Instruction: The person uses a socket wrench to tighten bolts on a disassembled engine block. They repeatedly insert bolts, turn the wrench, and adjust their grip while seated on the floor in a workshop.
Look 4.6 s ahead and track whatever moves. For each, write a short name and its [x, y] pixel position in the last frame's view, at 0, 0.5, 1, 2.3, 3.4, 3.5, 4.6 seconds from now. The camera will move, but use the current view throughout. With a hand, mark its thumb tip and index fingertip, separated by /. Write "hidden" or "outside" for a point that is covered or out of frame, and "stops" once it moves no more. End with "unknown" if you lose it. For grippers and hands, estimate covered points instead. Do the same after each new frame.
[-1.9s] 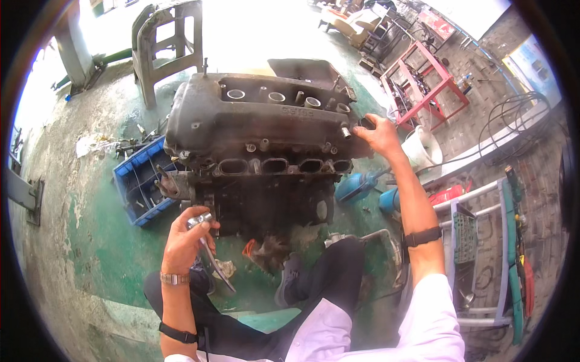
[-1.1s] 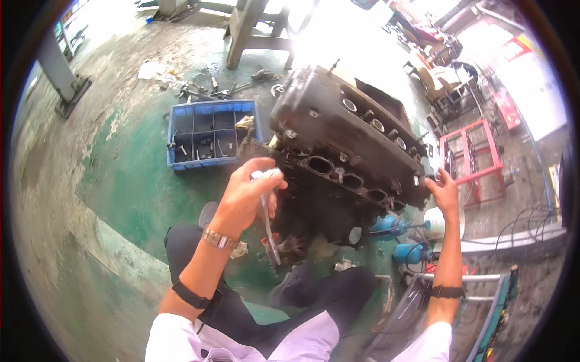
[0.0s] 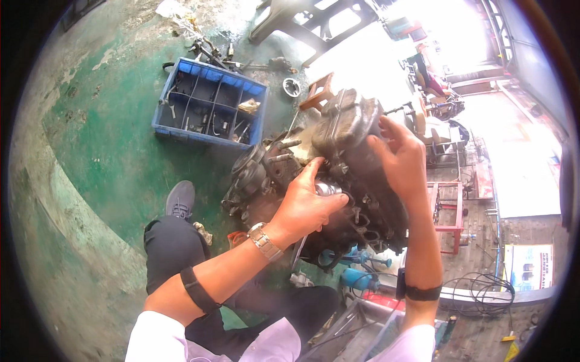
chrome ratchet socket wrench: [314, 210] [324, 202] [333, 204] [331, 218] [382, 241] [385, 238] [372, 215]
left hand: [347, 198]/[322, 161] [342, 204]/[327, 178] [348, 208]/[328, 168] [346, 222]/[324, 201] [332, 231]/[327, 213] [333, 228]/[327, 211] [333, 209]/[328, 198]
right hand: [373, 139]/[385, 120] [376, 191]/[394, 155] [376, 185]/[390, 154] [314, 255]/[328, 226] [379, 245]/[377, 241] [382, 241]/[380, 238] [366, 220]/[374, 212]

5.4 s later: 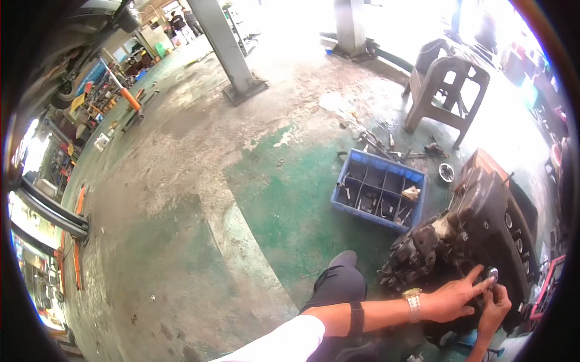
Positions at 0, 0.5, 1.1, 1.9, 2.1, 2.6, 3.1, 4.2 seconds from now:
chrome ratchet socket wrench: [492, 281] [492, 280] [497, 288] [487, 285] [489, 296] [488, 285] [503, 284] [474, 324]
left hand: [463, 314]/[491, 274] [463, 308]/[492, 275] [463, 299]/[492, 273] [464, 304]/[493, 277] [465, 301]/[494, 276] [465, 303]/[494, 278] [463, 299]/[494, 276] [480, 272]/[482, 266]
right hand: [489, 290]/[489, 289] [487, 287]/[486, 287] [498, 309]/[502, 302] [454, 314]/[452, 313] [478, 319]/[478, 319] [452, 319]/[453, 315] [508, 297]/[511, 291] [465, 331]/[466, 333]

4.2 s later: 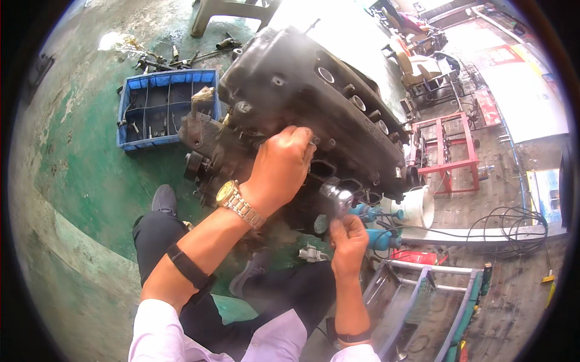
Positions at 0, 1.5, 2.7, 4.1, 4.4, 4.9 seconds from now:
chrome ratchet socket wrench: [340, 208] [364, 224] [332, 232] [297, 250] [293, 250] [302, 245]
left hand: [309, 148]/[308, 140] [312, 145]/[312, 137] [311, 214]/[325, 199] [286, 240]/[304, 226] [285, 255]/[302, 235] [289, 250]/[302, 231]
right hand: [333, 220]/[336, 221] [373, 226]/[352, 234] [328, 242]/[327, 236] [289, 260]/[287, 256] [291, 262]/[289, 255] [362, 204]/[362, 204]

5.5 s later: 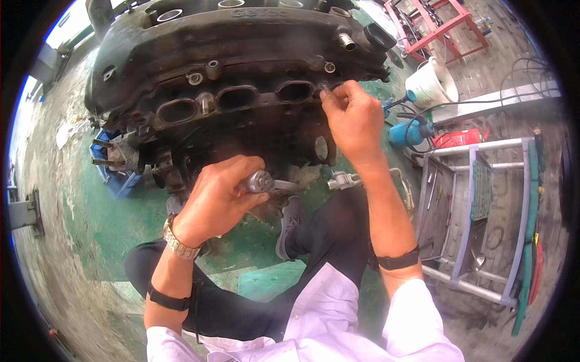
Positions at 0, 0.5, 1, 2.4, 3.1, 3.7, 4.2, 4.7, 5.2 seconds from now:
chrome ratchet socket wrench: [270, 184] [248, 166] [238, 167] [248, 200] [248, 199] [258, 199] [267, 197] [267, 210] [277, 212]
left hand: [262, 198]/[262, 171] [248, 183]/[245, 154] [241, 185]/[236, 155] [244, 210]/[248, 190] [245, 208]/[245, 192] [254, 207]/[253, 196] [259, 210]/[255, 199] [256, 220]/[255, 205] [249, 212]/[246, 203]
right hand: [321, 95]/[335, 97] [355, 78]/[364, 72] [338, 36]/[357, 46] [295, 109]/[294, 115] [260, 112]/[260, 124] [264, 145]/[264, 149] [274, 194]/[259, 192] [280, 199]/[258, 210] [292, 198]/[266, 212]

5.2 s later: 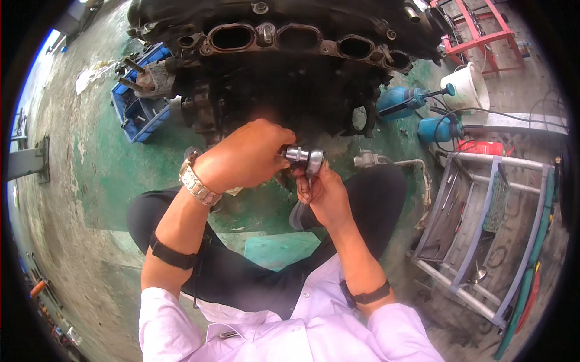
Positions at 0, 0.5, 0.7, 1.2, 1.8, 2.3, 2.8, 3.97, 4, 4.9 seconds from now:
chrome ratchet socket wrench: [311, 168] [304, 165] [304, 168] [299, 166] [296, 163] [296, 166] [299, 167] [309, 152] [310, 150] [324, 147]
left hand: [282, 163]/[280, 153] [280, 162]/[286, 148] [283, 162]/[287, 147] [276, 161]/[284, 144] [280, 163]/[288, 143] [281, 162]/[289, 145] [281, 163]/[290, 144] [293, 157]/[299, 136] [295, 160]/[299, 138] [312, 163]/[305, 146]
right hand: [328, 157]/[297, 168] [317, 156]/[288, 168] [316, 157]/[287, 169] [312, 159]/[286, 168] [306, 158]/[282, 167] [306, 162]/[282, 171] [309, 160]/[282, 168] [316, 155]/[298, 158] [316, 154]/[299, 155] [336, 151]/[316, 151]

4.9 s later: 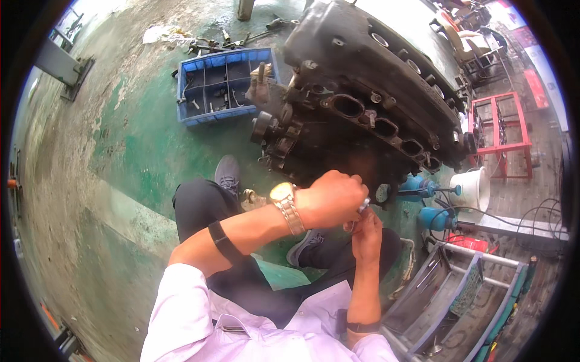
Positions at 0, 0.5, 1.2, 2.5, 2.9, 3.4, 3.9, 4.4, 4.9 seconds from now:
chrome ratchet socket wrench: [362, 207] hidden hidden [369, 184] [418, 139] [410, 115] [402, 113] [408, 120] [396, 147]
left hand: [351, 216]/[350, 201] [354, 222]/[350, 215] [360, 224]/[362, 215] [378, 194]/[363, 184] [353, 167]/[345, 154] [350, 172]/[345, 159] [351, 171]/[346, 158] [359, 148]/[355, 133] [363, 148]/[365, 139]
right hand: [371, 213]/[354, 208] [377, 220]/[358, 206] [287, 237]/[300, 202] [360, 208]/[366, 177] [412, 142]/[414, 130] [400, 123]/[407, 101] [398, 123]/[401, 98] [402, 132]/[408, 108] [398, 157]/[399, 129]

